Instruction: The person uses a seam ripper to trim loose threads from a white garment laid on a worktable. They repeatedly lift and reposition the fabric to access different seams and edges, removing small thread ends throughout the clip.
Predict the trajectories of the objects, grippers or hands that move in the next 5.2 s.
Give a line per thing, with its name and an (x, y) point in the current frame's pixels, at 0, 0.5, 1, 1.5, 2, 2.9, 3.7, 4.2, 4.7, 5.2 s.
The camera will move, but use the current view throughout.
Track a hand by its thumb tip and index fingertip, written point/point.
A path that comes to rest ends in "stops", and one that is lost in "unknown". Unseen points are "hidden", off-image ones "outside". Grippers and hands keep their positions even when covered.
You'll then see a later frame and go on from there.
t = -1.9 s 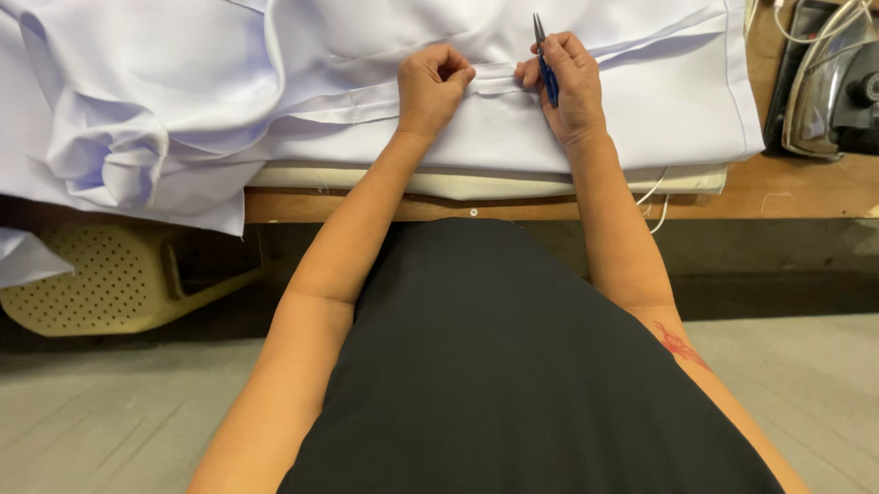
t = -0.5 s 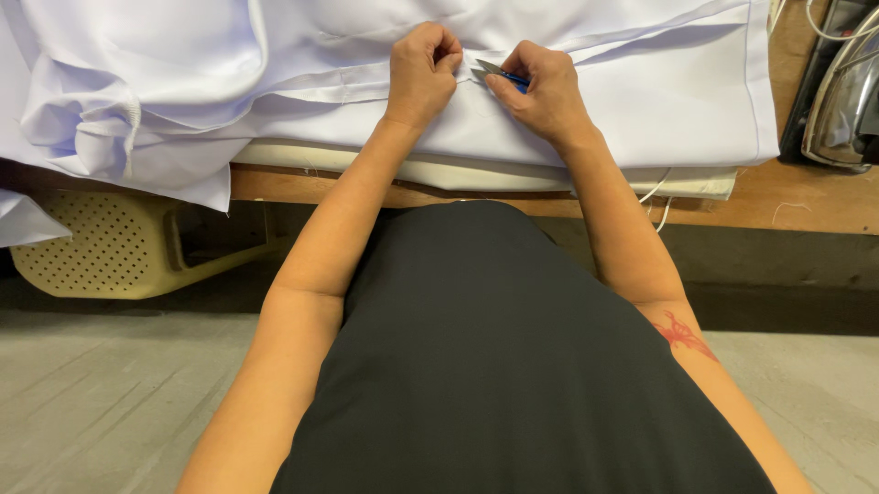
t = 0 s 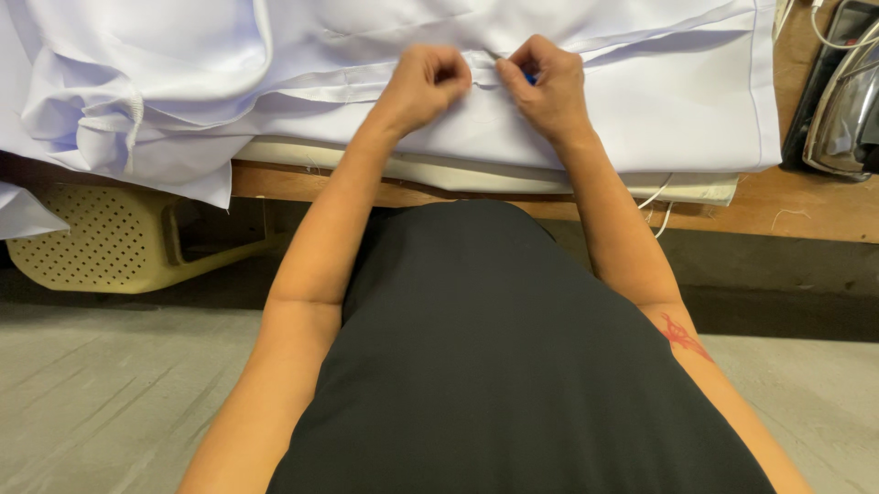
white garment: (360, 55) (374, 47) (374, 47) (367, 56) (376, 67) (391, 51) (371, 67) (374, 49) (378, 27) (385, 21)
blue thread snips: (522, 74) (525, 67) (509, 76) (531, 49) (528, 54) (403, 97) (609, 140) (672, 37) outside outside
left hand: (464, 91)/(463, 91) (471, 68)/(471, 68) (471, 59)/(465, 63) (412, 181)/(406, 185) (346, 100)/(342, 100) (357, 92)/(354, 93) (436, 124)/(447, 86) outside outside outside
right hand: (498, 59)/(511, 66) (509, 66)/(523, 67) (495, 79)/(514, 78) (527, 48)/(534, 51) (520, 53)/(530, 55) (386, 101)/(403, 98) (596, 143)/(617, 139) (650, 30)/(655, 42) outside outside

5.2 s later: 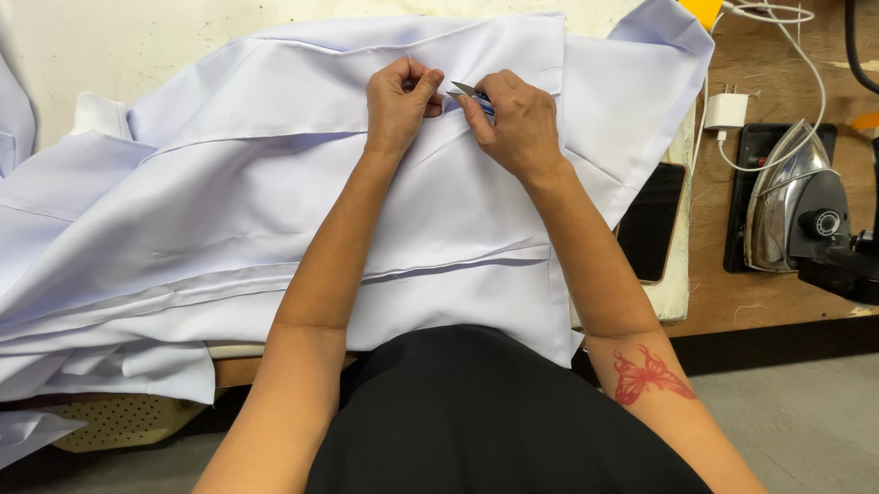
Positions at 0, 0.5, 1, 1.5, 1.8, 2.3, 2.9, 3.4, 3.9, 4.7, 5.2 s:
white garment: (288, 220) (302, 216) (318, 205) (318, 207) (317, 206) (322, 203) (324, 201) (317, 201) (300, 204) (287, 222) (283, 229)
blue thread snips: (477, 99) (579, 78) (578, 95) (568, 113) (566, 108) (568, 106) (576, 112) (563, 90) (597, 121) (574, 120) (556, 165)
left hand: (439, 67)/(433, 83) (473, 89)/(472, 88) (544, 62)/(539, 64) (540, 61)/(533, 71) (540, 64)/(533, 76) (542, 70)/(535, 79) (543, 55)/(545, 51) (546, 46)/(541, 51) outside (544, 96)/(526, 111) (513, 140)/(504, 166)
right hand: (466, 99)/(484, 103) (569, 55)/(564, 70) (566, 86)/(571, 87) (556, 106)/(566, 112) (558, 101)/(565, 112) (561, 101)/(570, 117) (568, 102)/(571, 113) (555, 85)/(568, 96) (592, 111)/(591, 117) (554, 121)/(555, 123) (538, 148)/(535, 152)

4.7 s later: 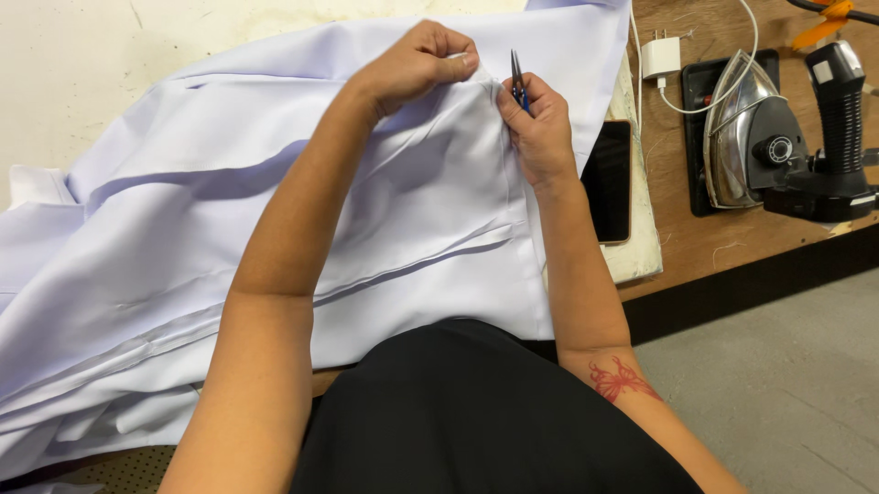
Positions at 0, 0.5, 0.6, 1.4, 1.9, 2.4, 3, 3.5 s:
white garment: (244, 231) (239, 238) (235, 242) (228, 249) (224, 280) (216, 264) (226, 268) (234, 266)
blue thread snips: (519, 85) (503, 132) (505, 134) (505, 122) (498, 118) (483, 108) (521, 143) (495, 155)
left hand: (482, 64)/(469, 83) (457, 113)/(453, 142) (446, 126)/(448, 153) (415, 180)/(460, 178) (450, 171)/(466, 126) (435, 164)/(459, 111) (425, 161)/(453, 131) (435, 175)/(475, 147)
right hand: (499, 89)/(501, 91) (481, 118)/(480, 122) (477, 127)/(474, 133) (481, 122)/(480, 138) (452, 127)/(456, 104) (446, 125)/(447, 120) (482, 126)/(489, 140) (474, 157)/(487, 169)

